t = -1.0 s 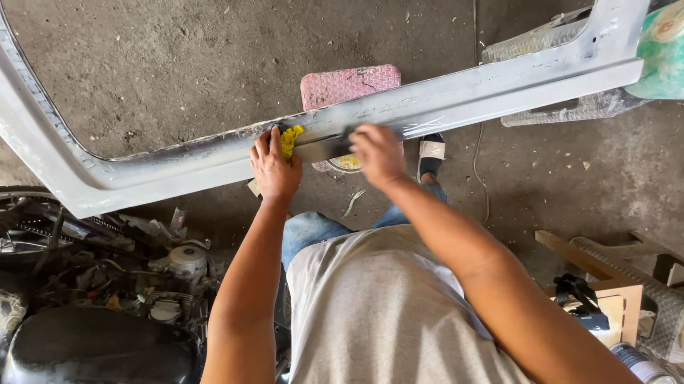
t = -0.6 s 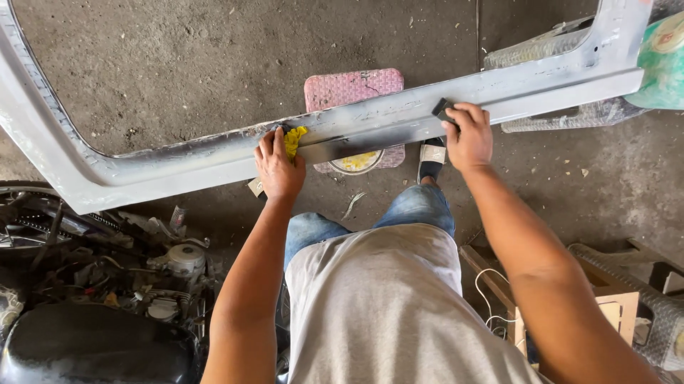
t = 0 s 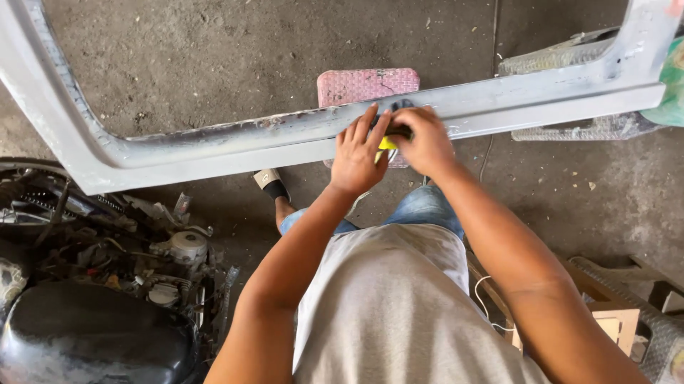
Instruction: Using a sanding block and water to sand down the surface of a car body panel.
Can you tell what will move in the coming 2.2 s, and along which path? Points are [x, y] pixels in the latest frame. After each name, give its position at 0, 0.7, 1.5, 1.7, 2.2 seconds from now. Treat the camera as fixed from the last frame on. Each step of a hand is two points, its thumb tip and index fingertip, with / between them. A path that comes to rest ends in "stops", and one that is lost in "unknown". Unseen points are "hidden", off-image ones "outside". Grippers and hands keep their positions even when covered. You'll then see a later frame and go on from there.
black sanding block: [400, 130] [295, 149] [240, 159] [266, 156] [226, 161]
yellow sponge: [386, 143] [384, 143] [369, 136] stops
left hand: [385, 156]/[383, 112] [283, 161]/[289, 150] [226, 174]/[236, 152] [255, 170]/[267, 152] [222, 176]/[225, 156]
right hand: [398, 134]/[401, 117] [371, 145]/[385, 112] [340, 149]/[345, 125] [337, 151]/[339, 128] [339, 151]/[340, 130]

